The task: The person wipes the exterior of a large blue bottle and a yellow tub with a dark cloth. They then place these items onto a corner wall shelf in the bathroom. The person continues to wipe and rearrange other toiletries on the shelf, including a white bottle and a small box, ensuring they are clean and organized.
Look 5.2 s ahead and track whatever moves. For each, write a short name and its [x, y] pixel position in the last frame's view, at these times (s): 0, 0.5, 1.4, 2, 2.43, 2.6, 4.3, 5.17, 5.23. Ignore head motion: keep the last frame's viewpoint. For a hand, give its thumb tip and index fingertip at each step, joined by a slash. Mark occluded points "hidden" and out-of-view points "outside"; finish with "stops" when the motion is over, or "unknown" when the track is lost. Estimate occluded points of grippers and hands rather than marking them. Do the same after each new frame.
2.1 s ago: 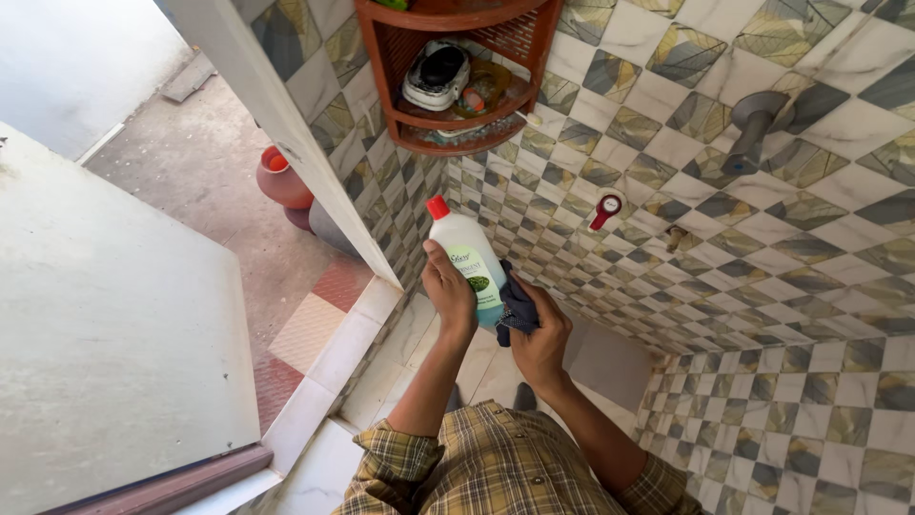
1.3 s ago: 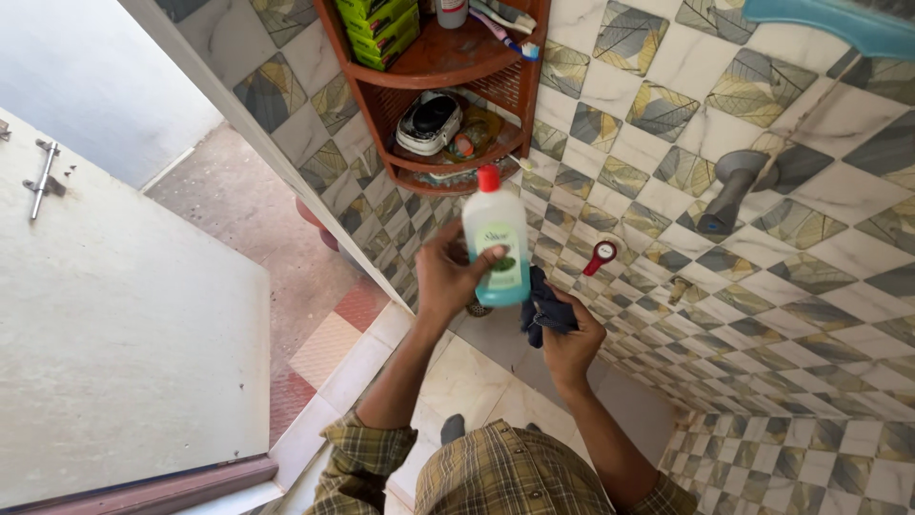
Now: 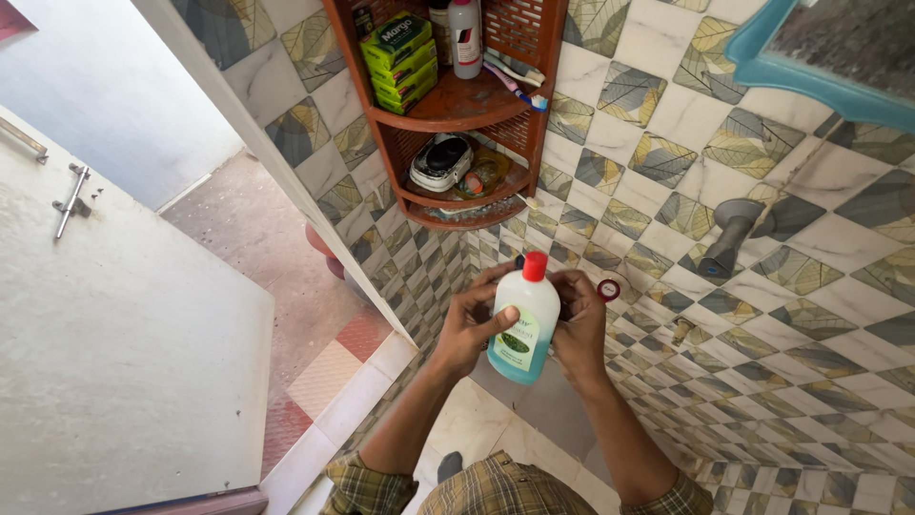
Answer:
white astringent bottle with red cap: [523, 322] [483, 297] [609, 131] outside outside outside [447, 232] [383, 316] [383, 317]
dark cloth: [518, 266] [442, 296] [464, 359] [491, 424] [486, 421] [487, 424] [448, 326] [422, 391] [422, 392]
left hand: [514, 312]/[525, 295] [484, 296]/[473, 276] [442, 341]/[451, 333] [479, 386]/[484, 399] [477, 390]/[483, 400] [476, 391]/[482, 402] [465, 273]/[451, 250] [407, 339]/[399, 327] [407, 340]/[399, 327]
right hand: [528, 309]/[544, 280] [518, 329]/[523, 296] [587, 170]/[615, 140] outside outside outside [468, 263]/[461, 219] outside outside

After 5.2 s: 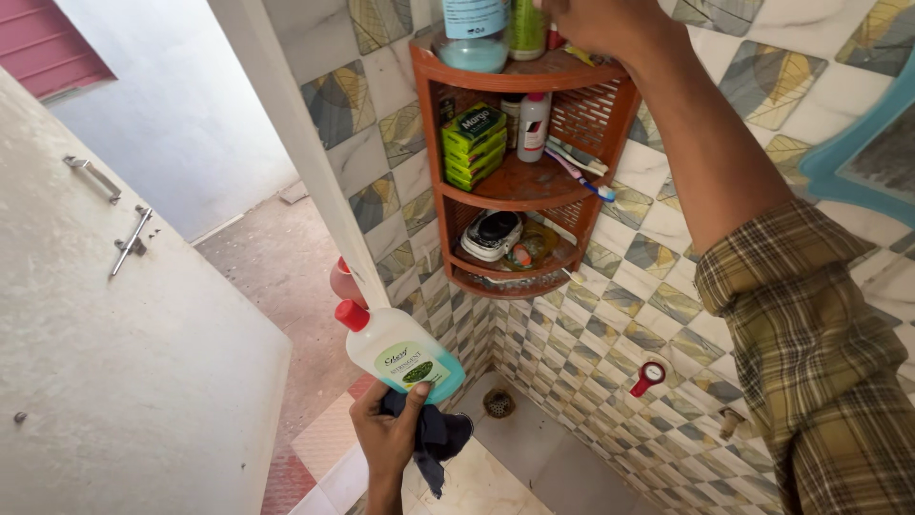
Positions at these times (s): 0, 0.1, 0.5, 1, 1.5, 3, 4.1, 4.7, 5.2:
white astringent bottle with red cap: [403, 356] [403, 357] [399, 355] [401, 356] [416, 359] [426, 367] hidden [521, 12] [501, 10]
dark cloth: [436, 436] [436, 437] [432, 436] [423, 444] [434, 445] [440, 454] [419, 376] [410, 397] [416, 402]
small green bottle with white cap: [528, 27] [531, 28] [533, 31] [536, 36] [532, 154] [469, 149] stops
left hand: [425, 382]/[417, 368] [425, 382]/[417, 368] [421, 382]/[413, 368] [418, 387]/[411, 375] [432, 389]/[425, 375] [440, 395]/[434, 383] [414, 316]/[408, 301] [406, 337]/[400, 324] [415, 340]/[409, 326]

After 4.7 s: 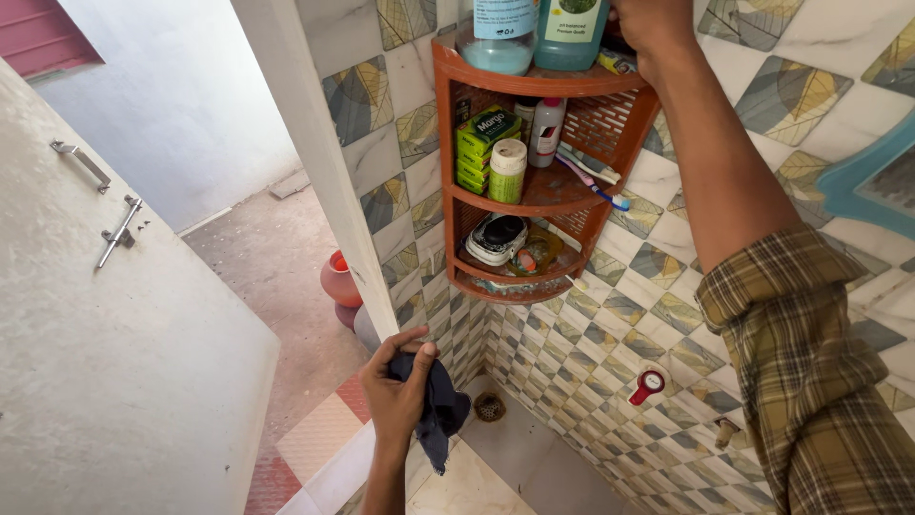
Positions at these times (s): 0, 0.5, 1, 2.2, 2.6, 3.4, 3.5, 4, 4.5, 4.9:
white astringent bottle with red cap: [573, 21] [551, 19] [545, 16] [529, 13] [529, 13] hidden hidden hidden hidden hidden
dark cloth: [437, 403] [443, 408] [442, 418] [455, 423] [466, 383] [565, 415] [562, 420] [587, 423] [649, 450] outside
left hand: [432, 343]/[425, 329] [440, 346]/[433, 332] [439, 355]/[432, 342] [433, 357]/[437, 379] [436, 344]/[441, 350] [557, 422]/[540, 389] [565, 423]/[555, 391] [582, 412]/[593, 399] [658, 423]/[666, 420] outside
right hand: outside/[606, 0] [578, 19]/[593, 19] [580, 7]/[591, 6] unknown

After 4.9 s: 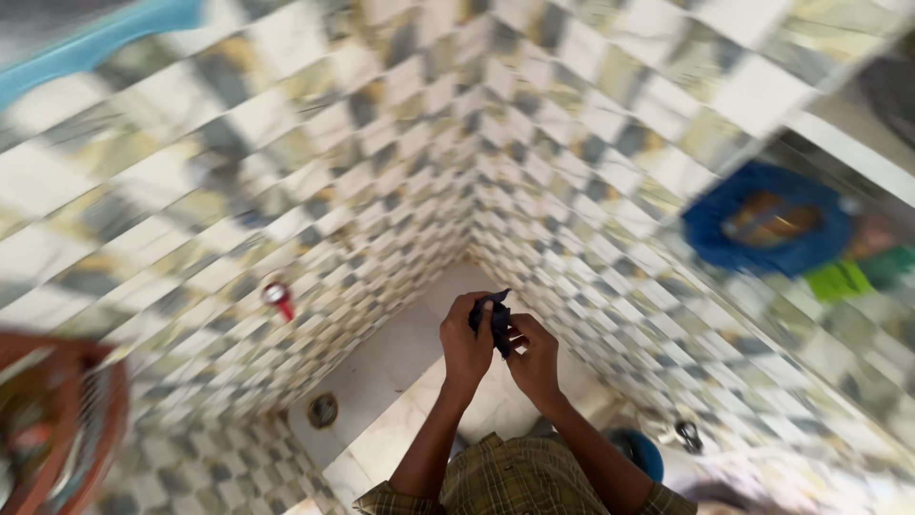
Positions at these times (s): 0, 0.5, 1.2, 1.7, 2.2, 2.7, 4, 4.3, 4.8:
dark cloth: [495, 319] [643, 334] [810, 393] [819, 321] [823, 357] [807, 393] outside [884, 272] [867, 265]
yellow tub with orange lid: [769, 220] [769, 220] [769, 220] [769, 220] [769, 220] [769, 220] hidden [797, 230] [778, 231]
blue plastic bag: [765, 226] [765, 226] [765, 226] [765, 226] [765, 226] [782, 248] [760, 234] [752, 242] [741, 254]
left hand: [485, 302]/[488, 298] [669, 331]/[661, 316] [853, 391]/[848, 379] [816, 321]/[812, 298] [825, 352]/[826, 343] [871, 251]/[863, 210] [895, 235]/[900, 213] [899, 239]/[907, 202] [851, 253]/[887, 182]
right hand: [500, 339]/[499, 320] [636, 349]/[639, 337] [788, 411]/[798, 399] [808, 353]/[860, 336] [804, 356]/[839, 352] [816, 391]/[807, 384] outside [877, 243]/[900, 224] [856, 252]/[892, 227]

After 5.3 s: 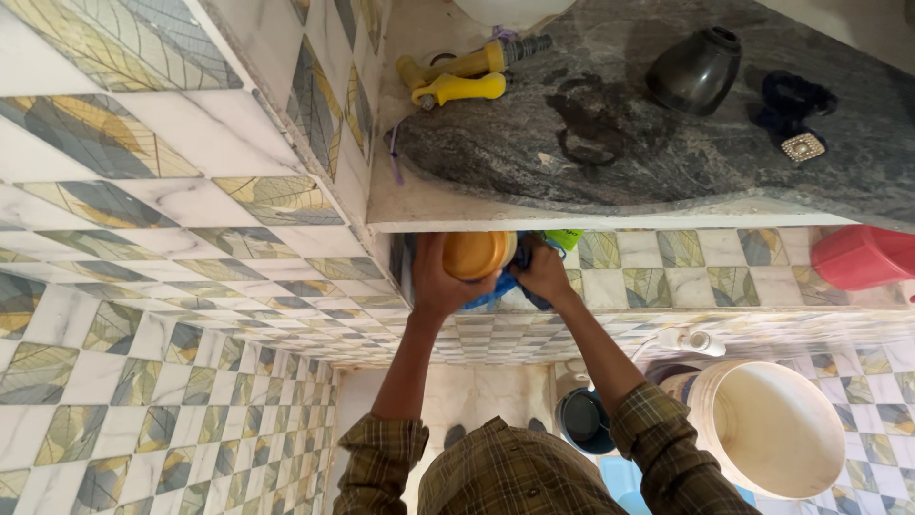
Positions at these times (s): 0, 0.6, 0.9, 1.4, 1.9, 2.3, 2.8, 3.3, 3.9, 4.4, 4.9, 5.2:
dark cloth: [525, 263] [509, 269] [498, 261] [477, 246] [479, 290] [479, 267] [468, 316] [550, 315] [542, 318] [535, 320] [408, 407] [338, 478]
yellow tub with orange lid: [476, 255] [451, 340] [439, 355] [433, 360] [440, 361] [438, 367] [438, 349] [494, 329] [528, 347] [478, 366] [386, 482] outside
blue plastic bag: [486, 286] [475, 260] [461, 244] [452, 244] [474, 250] [461, 231] stops
left hand: [496, 271]/[456, 222] [482, 358]/[425, 330] [467, 374]/[413, 347] [461, 378]/[409, 352] [469, 381]/[419, 354] [466, 387]/[416, 361] [454, 369]/[401, 327] [502, 351]/[458, 287] [536, 390]/[499, 296] [521, 404]/[425, 352] outside/[320, 460] outside
right hand: [511, 267]/[520, 242] [502, 271]/[516, 261] [489, 231]/[498, 226] [469, 246]/[483, 229] [471, 291]/[478, 277] [472, 271]/[477, 239] [476, 325]/[474, 299] [556, 336]/[552, 304] [569, 325]/[530, 321] [553, 342]/[515, 326] [438, 395]/[391, 421] [364, 475]/[332, 494]

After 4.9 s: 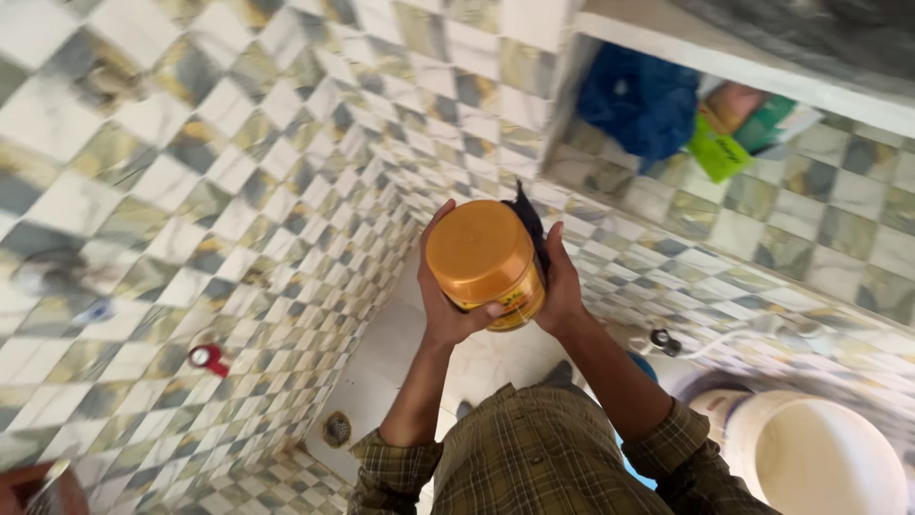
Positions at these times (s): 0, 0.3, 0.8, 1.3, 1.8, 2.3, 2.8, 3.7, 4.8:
dark cloth: [528, 222] [437, 249] [358, 359] [304, 349] [217, 393] [223, 396] [263, 354] hidden [207, 385]
yellow tub with orange lid: [486, 263] [396, 289] [256, 366] [228, 412] [232, 401] [254, 412] [235, 419] [238, 398] [212, 455]
left hand: [498, 301]/[448, 208] [410, 331]/[338, 251] [305, 381]/[197, 350] [280, 416]/[162, 407] [285, 395]/[183, 394] [302, 398]/[198, 395] [284, 421]/[164, 421] [246, 433]/[147, 427] [239, 460]/[197, 444]
right hand: [562, 225]/[505, 227] [458, 259]/[426, 258] [361, 335]/[340, 343] [316, 365]/[301, 359] [224, 422]/[211, 410] [227, 400]/[210, 393] [272, 346]/[249, 351] [270, 361]/[244, 378] [210, 398]/[214, 403]

